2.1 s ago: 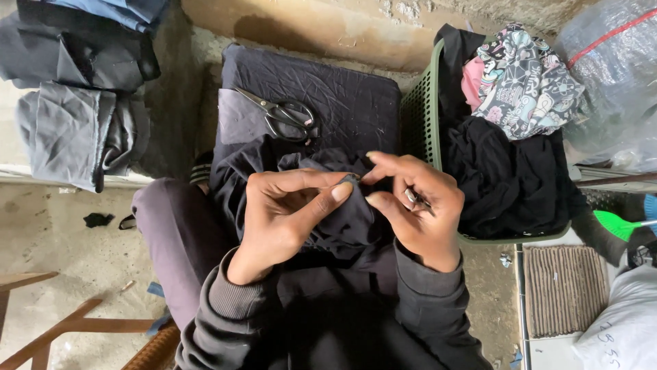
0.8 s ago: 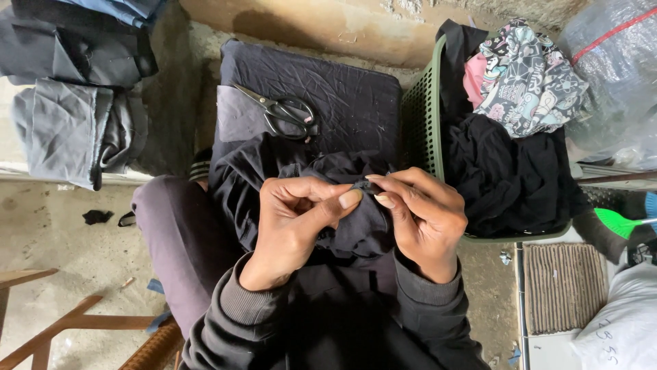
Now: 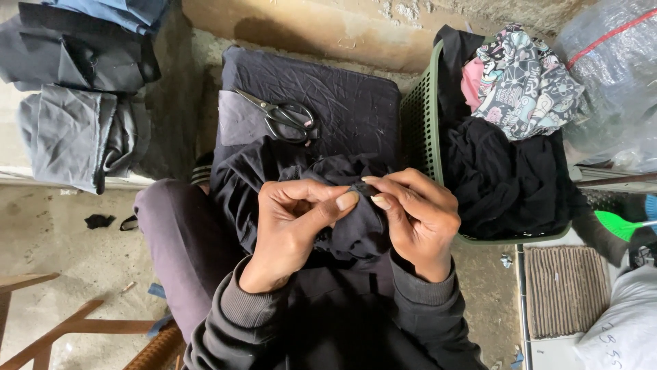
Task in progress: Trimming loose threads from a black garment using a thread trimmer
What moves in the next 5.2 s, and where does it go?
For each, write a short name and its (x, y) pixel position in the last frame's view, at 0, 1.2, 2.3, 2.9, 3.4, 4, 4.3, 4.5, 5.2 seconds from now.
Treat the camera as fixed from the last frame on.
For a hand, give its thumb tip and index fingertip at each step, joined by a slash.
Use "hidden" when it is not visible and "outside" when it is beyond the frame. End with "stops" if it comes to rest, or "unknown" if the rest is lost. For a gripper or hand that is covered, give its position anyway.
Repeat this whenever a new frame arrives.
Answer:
small metal thread trimmer: (378, 192) (399, 198) (431, 195) (433, 197) (383, 209) (375, 204) stops
left hand: (352, 200)/(352, 190) (347, 199)/(351, 180) (344, 206)/(341, 173) (339, 209)/(330, 184) (347, 212)/(337, 183) (350, 217)/(340, 183) (350, 219)/(339, 182) stops
right hand: (375, 186)/(369, 180) (380, 206)/(377, 161) (400, 177)/(393, 193) (451, 199)/(405, 172) (375, 218)/(385, 193) (369, 210)/(377, 189) (369, 212)/(376, 192) stops

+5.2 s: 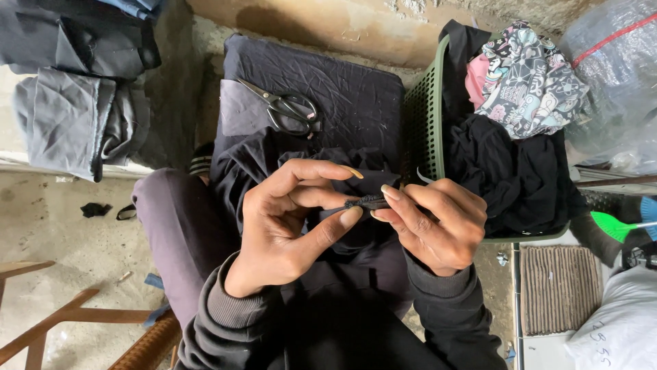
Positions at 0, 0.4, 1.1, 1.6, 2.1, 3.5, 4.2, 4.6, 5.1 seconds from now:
small metal thread trimmer: (382, 202) (402, 209) (429, 175) (445, 172) (440, 187) (426, 186) (412, 211) (428, 217) (496, 213)
left hand: (357, 214)/(345, 173) (352, 208)/(344, 172) (323, 184)/(323, 160) (349, 197)/(340, 188) (337, 189)/(336, 182) (332, 168)/(332, 170) (345, 205)/(376, 176) (348, 192)/(342, 169) (325, 168)/(323, 166)
right hand: (378, 208)/(385, 190) (398, 216)/(407, 190) (393, 182)/(390, 187) (404, 171)/(400, 177) (386, 182)/(395, 177) (378, 170)/(387, 166) (361, 206)/(357, 197) (382, 221)/(380, 205) (430, 181)/(448, 179)

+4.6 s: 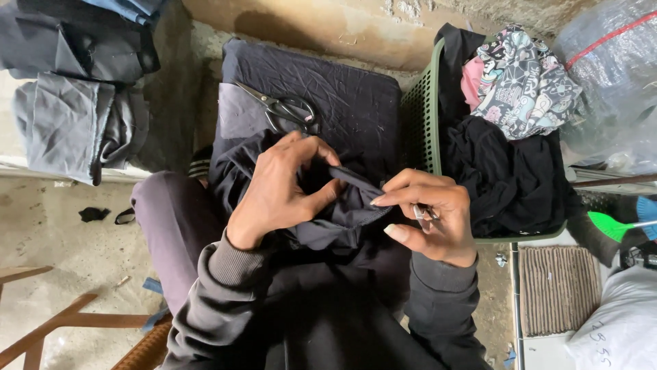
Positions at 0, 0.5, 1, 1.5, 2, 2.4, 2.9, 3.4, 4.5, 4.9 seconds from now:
black garment: (318, 200) (320, 201) (324, 202) (339, 195) (340, 195) (335, 189) (330, 188) (329, 184) (328, 180) (330, 163)
small metal thread trimmer: (423, 214) (490, 209) (418, 208) (500, 208) (509, 205) (500, 193) (476, 195) (453, 193) (481, 161) (480, 152)
left hand: (345, 190)/(338, 168) (322, 167)/(319, 165) (340, 167)/(325, 159) (342, 205)/(343, 192) (327, 155)/(325, 157) (313, 134)/(312, 128) (301, 125)/(298, 122) (304, 124)/(302, 121) (300, 147)/(300, 145) (309, 83)/(327, 74)
right hand: (378, 218)/(377, 202) (425, 179)/(442, 177) (376, 181)/(382, 177) (462, 158)/(467, 154) (473, 161)/(477, 153) (455, 158)/(461, 154) (430, 164)/(437, 157) (419, 166)/(423, 160) (432, 135)/(443, 132) (438, 125)/(440, 125)

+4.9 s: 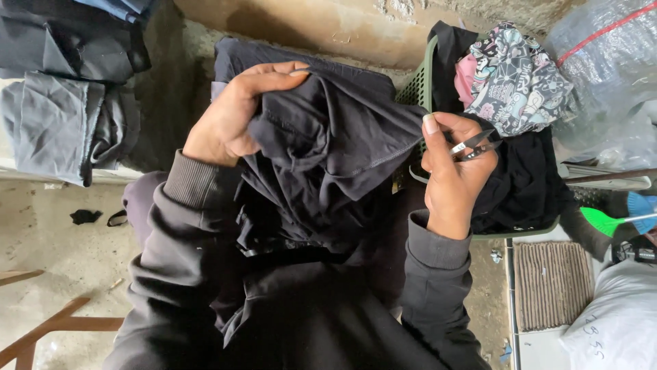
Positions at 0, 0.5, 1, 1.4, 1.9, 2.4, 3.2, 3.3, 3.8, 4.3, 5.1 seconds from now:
black garment: (323, 159) (322, 173) (322, 176) (327, 165) (328, 146) (324, 155) (316, 184) (316, 187) (322, 193) (327, 192) (332, 191)
small metal thread trimmer: (472, 146) (464, 134) (483, 141) (498, 147) (531, 153) (490, 146) (399, 159) (405, 160) (419, 157) (416, 150) (449, 170)
left hand: (302, 78)/(319, 70) (306, 130)/(297, 118) (311, 135)/(310, 133) (295, 94)/(300, 98) (272, 31)/(275, 45) (263, 45)/(268, 56) (343, 105)/(350, 108) (349, 137)/(353, 131) (354, 144)/(360, 139) (354, 156)/(351, 136) (361, 160)/(368, 148)
right hand: (430, 120)/(432, 120) (424, 115)/(428, 113) (444, 116)/(449, 114) (459, 121)/(464, 120) (500, 123)/(502, 124) (465, 125)/(466, 121) (366, 142)/(375, 136) (370, 144)/(380, 140) (380, 151)/(383, 137) (373, 143)/(383, 141) (415, 132)/(421, 147)

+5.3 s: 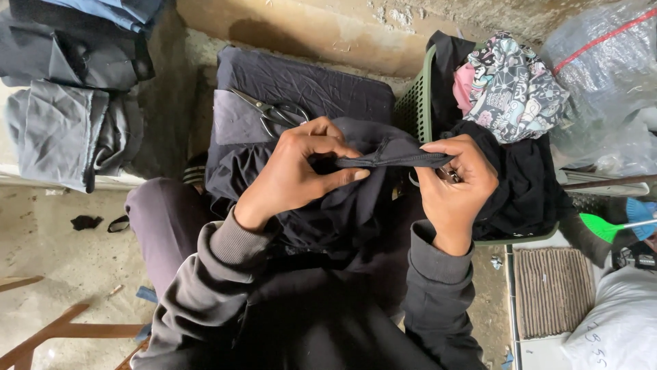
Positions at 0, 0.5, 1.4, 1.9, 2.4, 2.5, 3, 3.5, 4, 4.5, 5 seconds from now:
black garment: (334, 198) (335, 198) (320, 189) (320, 188) (312, 187) (311, 189) (314, 193) (326, 165) (312, 176) (308, 180) (312, 177)
small metal thread trimmer: (450, 176) (449, 183) (390, 217) (408, 164) (321, 267) (313, 272) (384, 158) (486, 167) (408, 206) (390, 189) (440, 180)
left hand: (364, 174)/(363, 155) (361, 161)/(356, 151) (301, 146)/(304, 152) (291, 158)/(287, 161) (264, 141)/(267, 149) (262, 143)/(265, 151) (272, 154)/(274, 163) (235, 144)/(234, 153) (230, 159)/(229, 164) (245, 159)/(225, 159) (221, 152)/(220, 151)
right hand: (413, 142)/(426, 150) (409, 149)/(429, 157) (361, 190)/(365, 185) (371, 152)/(374, 147) (292, 255)/(292, 238) (283, 265)/(282, 249) (358, 156)/(358, 171) (455, 133)/(447, 140) (379, 205)/(380, 206) (363, 188)/(367, 197) (417, 165)/(416, 172)

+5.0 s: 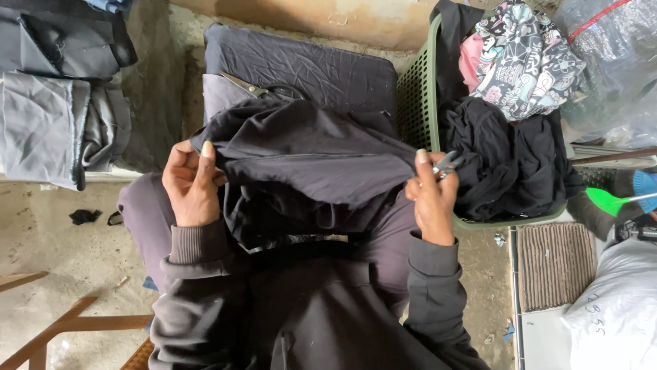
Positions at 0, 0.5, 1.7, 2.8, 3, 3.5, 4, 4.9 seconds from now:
black garment: (308, 170) (316, 168) (323, 178) (309, 215) (302, 226) (305, 245) (311, 234) (329, 138)
small metal thread trimmer: (443, 166) (498, 192) (500, 98) (424, 220) (431, 224) (425, 250) (432, 200) (433, 120)
left hand: (209, 147)/(207, 145) (194, 121)/(194, 110) (310, 186)/(323, 182) (327, 201)/(313, 164) (341, 232)/(338, 219) (345, 252)/(339, 238) (349, 202)/(351, 195) (361, 120)/(359, 121)
right hand: (419, 152)/(418, 159) (478, 167)/(477, 169) (500, 57)/(489, 79) (363, 200)/(366, 189) (369, 207)/(368, 195) (361, 224)/(359, 224) (366, 179)/(367, 191) (370, 100)/(371, 113)

